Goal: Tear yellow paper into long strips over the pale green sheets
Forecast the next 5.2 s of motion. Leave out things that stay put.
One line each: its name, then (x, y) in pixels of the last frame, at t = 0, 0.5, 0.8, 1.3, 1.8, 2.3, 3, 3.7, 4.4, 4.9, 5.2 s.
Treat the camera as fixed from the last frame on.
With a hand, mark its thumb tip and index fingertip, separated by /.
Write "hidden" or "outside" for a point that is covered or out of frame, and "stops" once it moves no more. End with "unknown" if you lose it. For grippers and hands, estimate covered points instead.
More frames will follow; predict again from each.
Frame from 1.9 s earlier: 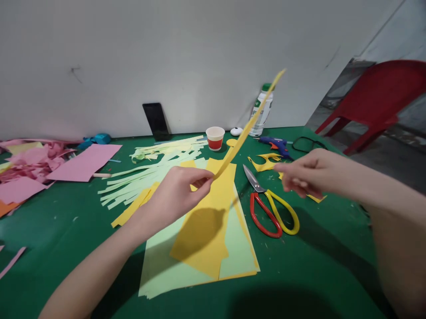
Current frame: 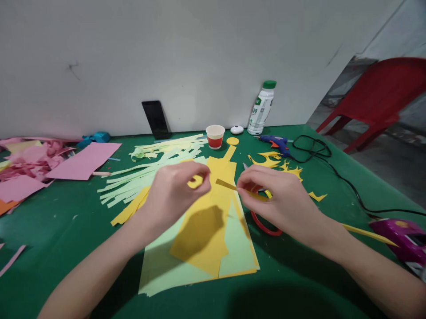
long yellow paper strip: (266, 199) (257, 192) (240, 194) (245, 185) (239, 184) (236, 202) (227, 195) (209, 169) (223, 182) (225, 185) (227, 188)
left hand: (203, 177)/(208, 180) (228, 193)/(229, 200) (216, 187)/(219, 193) (192, 161)/(192, 167) (192, 165)/(192, 157) (224, 195)/(224, 203) (224, 195)/(223, 203) (201, 171)/(201, 176) (223, 173)/(225, 185) (231, 175)/(235, 186) (236, 184)/(238, 190)
right hand: (243, 188)/(242, 195) (233, 191)/(233, 196) (237, 193)/(240, 198) (247, 187)/(254, 190) (256, 188)/(262, 190) (250, 198)/(251, 203) (231, 194)/(232, 200) (266, 166)/(270, 170) (232, 175)/(227, 171) (235, 169)/(231, 171) (230, 176)/(232, 178)

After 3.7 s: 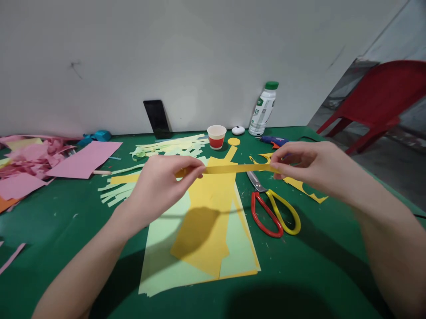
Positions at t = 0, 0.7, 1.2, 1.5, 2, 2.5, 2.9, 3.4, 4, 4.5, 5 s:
long yellow paper strip: (212, 169) (226, 182) (228, 186) (230, 188) (239, 199) (232, 251) (220, 258) (234, 258) (236, 261) (235, 261) (234, 256)
left hand: (205, 171)/(204, 176) (226, 173)/(227, 185) (234, 175)/(238, 187) (239, 184)/(241, 190) (252, 205)/(242, 217) (228, 186)/(224, 202) (212, 206)/(205, 219) (217, 221)/(207, 240) (220, 227)/(212, 249) (219, 230)/(209, 252) (218, 221)/(212, 236)
right hand: (269, 167)/(273, 170) (235, 175)/(230, 171) (238, 170)/(233, 171) (233, 176)/(234, 178) (268, 141)/(271, 145) (226, 191)/(235, 191) (213, 201)/(215, 206) (213, 211)/(220, 222) (216, 220)/(224, 231) (216, 223)/(227, 231) (215, 213)/(222, 224)

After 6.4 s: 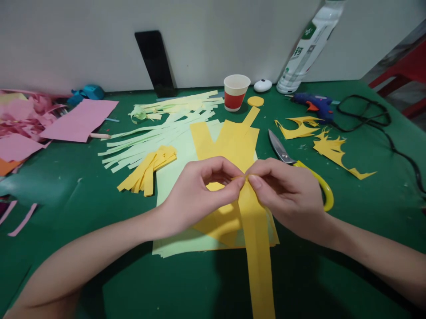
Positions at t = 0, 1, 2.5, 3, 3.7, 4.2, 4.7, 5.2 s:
long yellow paper strip: (258, 248) (252, 235) (270, 233) (266, 233) (267, 232) (263, 222) (258, 220) (255, 221)
left hand: (243, 182)/(247, 187) (235, 172)/(231, 172) (239, 188)/(233, 201) (238, 187)/(233, 199) (236, 180)/(232, 194) stops
right hand: (252, 177)/(250, 192) (234, 165)/(237, 177) (235, 171)/(243, 183) (237, 165)/(242, 178) (235, 168)/(242, 181) (235, 167)/(241, 179) (230, 176)/(241, 185) (234, 173)/(246, 184)

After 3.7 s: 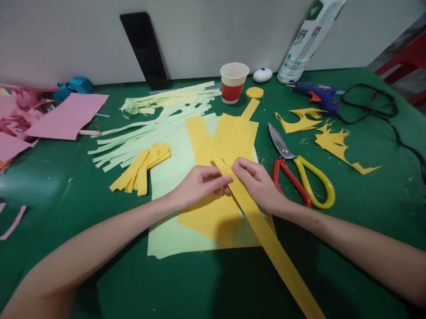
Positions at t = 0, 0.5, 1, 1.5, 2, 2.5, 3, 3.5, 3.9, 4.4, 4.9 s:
long yellow paper strip: (265, 234) (261, 223) (256, 222) (252, 222) (251, 212) (245, 199) (242, 196) (239, 194) (236, 194) (235, 190) (236, 188)
left hand: (233, 178)/(228, 194) (230, 176)/(227, 192) (231, 177)/(226, 194) (230, 177)/(225, 194) (235, 185)/(230, 196) (229, 176)/(208, 190) (228, 174)/(214, 193) (229, 177)/(224, 193) stops
right hand: (231, 166)/(239, 179) (231, 164)/(237, 178) (226, 174)/(238, 184) (230, 171)/(242, 183) (229, 167)/(240, 182) (231, 166)/(236, 180) (233, 162)/(240, 177) (232, 164)/(236, 175) (231, 166)/(236, 177) (229, 168)/(238, 180) (232, 165)/(239, 178)

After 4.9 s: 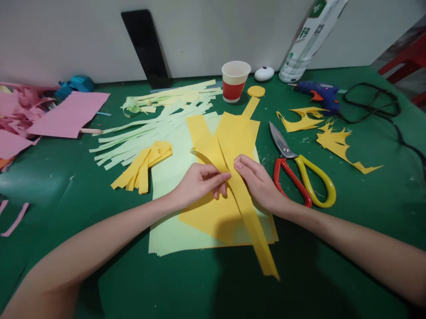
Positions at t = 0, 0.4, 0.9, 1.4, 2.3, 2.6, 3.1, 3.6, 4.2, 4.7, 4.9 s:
long yellow paper strip: (238, 186) (235, 182) (233, 179) (231, 176) (228, 172) (226, 168) (225, 165) (223, 164) stops
left hand: (232, 175)/(227, 193) (235, 181)/(229, 199) (234, 181)/(226, 197) (235, 181)/(223, 195) (234, 179)/(221, 197) (232, 174)/(221, 192) (231, 177)/(220, 194) (232, 176)/(221, 193) (232, 176)/(220, 197) (233, 177)/(217, 195) (234, 178)/(220, 191)

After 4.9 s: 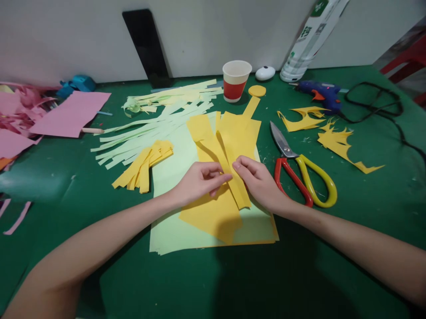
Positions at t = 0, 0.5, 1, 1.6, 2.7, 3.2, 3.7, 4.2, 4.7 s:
long yellow paper strip: (224, 160) (223, 157) (223, 155) (221, 152) (218, 146) (218, 143) (220, 146) (217, 163) (194, 178)
left hand: (235, 177)/(221, 190) (231, 173)/(220, 190) (233, 176)/(222, 190) (231, 173)/(219, 190) (229, 167)/(217, 184) (229, 169)/(218, 186) (228, 177)/(222, 190) (222, 153)/(220, 162) (204, 105)/(204, 107)
right hand: (232, 163)/(239, 176) (231, 166)/(240, 180) (234, 162)/(244, 175) (230, 169)/(243, 180) (232, 163)/(245, 177) (233, 162)/(243, 174) (226, 178)/(237, 184) (216, 200)/(228, 200) (204, 241)/(208, 239)

